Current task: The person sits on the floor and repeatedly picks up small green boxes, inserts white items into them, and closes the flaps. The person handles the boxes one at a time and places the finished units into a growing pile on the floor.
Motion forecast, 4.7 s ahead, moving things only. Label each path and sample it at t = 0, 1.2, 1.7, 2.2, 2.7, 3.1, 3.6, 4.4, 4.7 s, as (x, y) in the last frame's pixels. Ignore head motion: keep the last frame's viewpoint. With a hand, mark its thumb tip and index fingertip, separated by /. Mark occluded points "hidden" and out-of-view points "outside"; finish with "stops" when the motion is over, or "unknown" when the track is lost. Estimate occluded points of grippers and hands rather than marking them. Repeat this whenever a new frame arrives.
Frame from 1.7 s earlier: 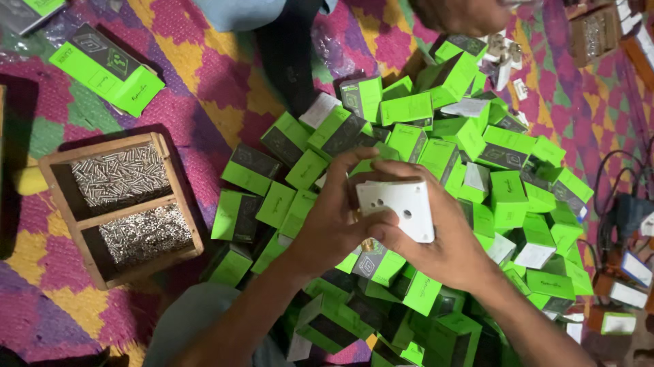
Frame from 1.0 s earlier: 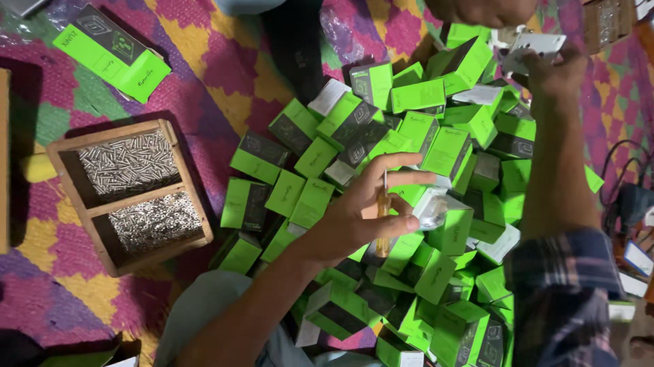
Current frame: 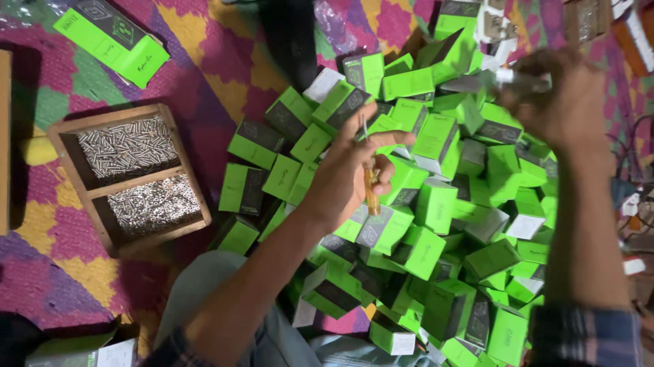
amber-handled screwdriver: (370, 178) outside outside outside outside outside outside outside hidden
small green box: hidden (344, 288) outside outside outside outside outside outside outside
left hand: (369, 144)/(371, 107) (329, 306)/(364, 292) outside outside outside outside/(324, 353) outside outside outside
right hand: (500, 93)/(516, 69) outside outside outside outside outside outside outside outside

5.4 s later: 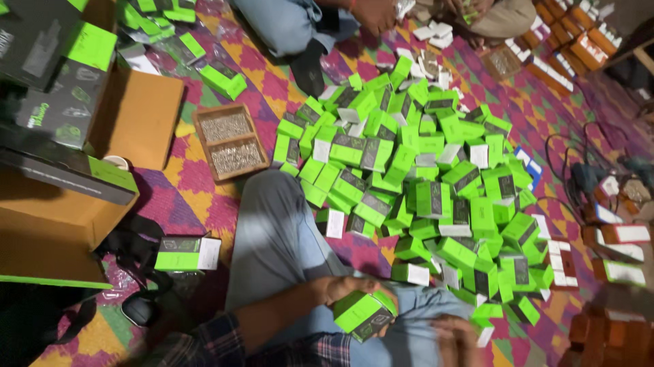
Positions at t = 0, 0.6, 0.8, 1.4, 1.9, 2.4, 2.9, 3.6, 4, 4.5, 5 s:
amber-handled screwdriver: hidden (398, 346) (394, 344) (393, 352) (388, 353) (403, 347) (408, 330) (416, 304) (404, 308) hidden hidden
small green box: (365, 314) (345, 332) (347, 337) (342, 336) (344, 338) (351, 330) (376, 319) (371, 311) (371, 309) (369, 306) (354, 241)
white socket module in plastic wrap: hidden hidden hidden hidden hidden hidden hidden (371, 316) (376, 312) (385, 305) (427, 221)
left hand: (373, 288)/(387, 319) (373, 328)/(369, 345) (377, 339)/(382, 351) (372, 334)/(382, 351) (366, 348)/(356, 364) (361, 339)/(363, 356) (382, 335)/(388, 317) (356, 309)/(367, 299) (363, 309)/(372, 299) (365, 299)/(371, 285) (346, 230)/(347, 225)
right hand: (443, 326)/(447, 315) (373, 348)/(374, 330) (374, 339)/(374, 326) (367, 351)/(368, 332) (369, 358)/(374, 328) (388, 335)/(382, 328) (391, 309)/(389, 306) (389, 317)/(401, 307) (374, 319)/(380, 305) (398, 313)/(404, 301) (451, 219)/(439, 223)

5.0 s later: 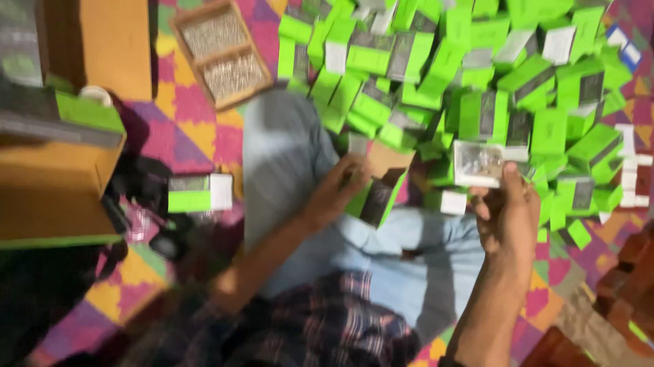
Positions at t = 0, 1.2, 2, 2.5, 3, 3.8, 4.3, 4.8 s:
amber-handled screwdriver: hidden hidden hidden (378, 203) (395, 257) (420, 335) stops
small green box: (377, 192) outside hidden hidden hidden hidden hidden hidden
small green box: (337, 49) (337, 49) (333, 28) (385, 136) (373, 147) (410, 176) (412, 193) (410, 200)
left hand: (366, 178)/(369, 170) outside (363, 52)/(345, 2) (392, 120)/(388, 110) (386, 137)/(394, 129) (414, 169)/(412, 144) (414, 213)/(447, 185) (417, 212)/(446, 188)
right hand: (515, 163)/(495, 167) (456, 183)/(453, 174) (425, 191)/(426, 173) (413, 173)/(422, 159) (438, 189)/(436, 183) (421, 197)/(437, 172) (425, 211)/(432, 184) (427, 210)/(431, 183)

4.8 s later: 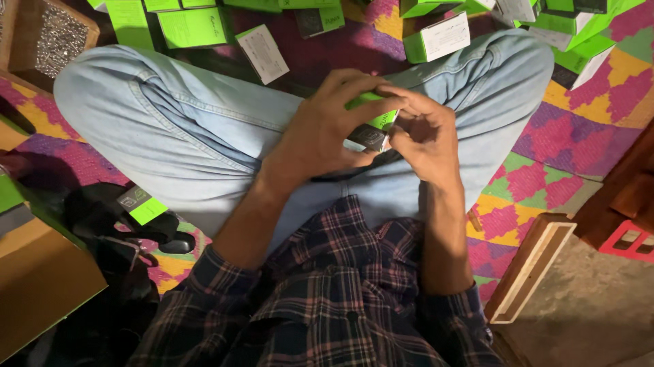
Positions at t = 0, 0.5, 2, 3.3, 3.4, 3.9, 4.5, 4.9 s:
small green box: (372, 120) (376, 131) (372, 124) (395, 130) (398, 132) (393, 147) (404, 166) (576, 200)
white socket module in plastic wrap: hidden hidden hidden hidden hidden (376, 128) (361, 106) (352, 95)
left hand: (373, 149)/(395, 102) (374, 169)/(399, 121) (364, 167)/(396, 115) (398, 150)/(399, 119) (396, 152)/(397, 128) (362, 127)/(380, 130) (385, 113)/(406, 113) (350, 76)/(355, 84)
right hand: (395, 132)/(383, 90) (387, 145)/(385, 104) (386, 136)/(385, 109) (442, 136)/(437, 117) (417, 151)/(434, 120) (381, 217)/(451, 127) (370, 207)/(411, 155) (523, 205)/(574, 201)

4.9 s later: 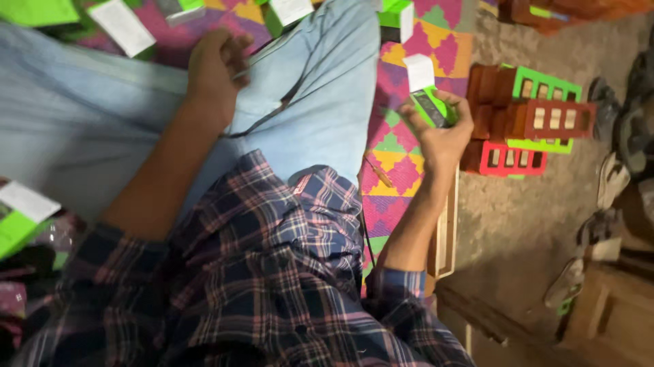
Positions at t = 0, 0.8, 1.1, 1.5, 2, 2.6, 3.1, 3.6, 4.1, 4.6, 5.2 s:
small green box: (432, 105) (418, 51) (318, 136) hidden hidden hidden hidden hidden hidden hidden hidden
white socket module in plastic wrap: (239, 69) (238, 58) (275, 60) (325, 62) (392, 65) stops
small green box: (123, 28) (123, 28) (123, 28) (123, 28) (127, 20) (285, 113) (277, 112) (276, 117) (277, 107) stops
left hand: (225, 32)/(233, 43) (221, 40)/(230, 29) (293, 158)/(316, 125) outside (157, 49)/outside (281, 132)/(283, 77) (278, 138)/(267, 78) (274, 137)/(274, 79) (280, 135)/(290, 82) (288, 133)/(288, 77) (284, 136)/(290, 78)
right hand: (395, 108)/(426, 96) (408, 124)/(426, 107) (396, 103)/(408, 85) (414, 122)/(420, 103) (374, 140)/(379, 122) (276, 114)/(288, 76) (272, 116)/(284, 82) (273, 120)/(289, 87) (285, 116)/(295, 85) (287, 110)/(298, 83) (292, 111)/(300, 81)

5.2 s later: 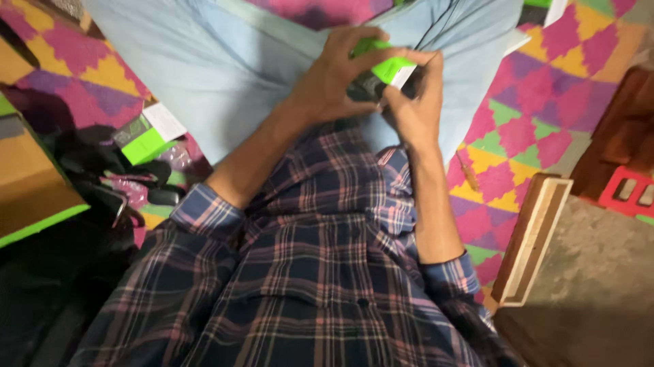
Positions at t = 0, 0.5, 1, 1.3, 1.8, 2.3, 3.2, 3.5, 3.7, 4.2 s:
small green box: (382, 71) (379, 84) (374, 80) (374, 81) (378, 58) (366, 22) (368, 30) (369, 31) (358, 29) (346, 22)
left hand: (375, 111)/(396, 49) (372, 117)/(391, 59) (366, 111)/(391, 58) (362, 115)/(394, 60) (371, 85)/(385, 25) (369, 64)/(393, 1) (365, 61)/(391, 20) (363, 62)/(389, 21) (362, 57)/(377, 2) (348, 61)/outside
right hand: (388, 87)/(404, 55) (377, 90)/(399, 65) (372, 84)/(395, 59) (372, 80)/(395, 60) (382, 48)/(401, 37) (379, 44)/(386, 7) (374, 38)/(389, 14) (375, 39)/(392, 12) (371, 39)/(383, 13) (356, 34)/(371, 2)

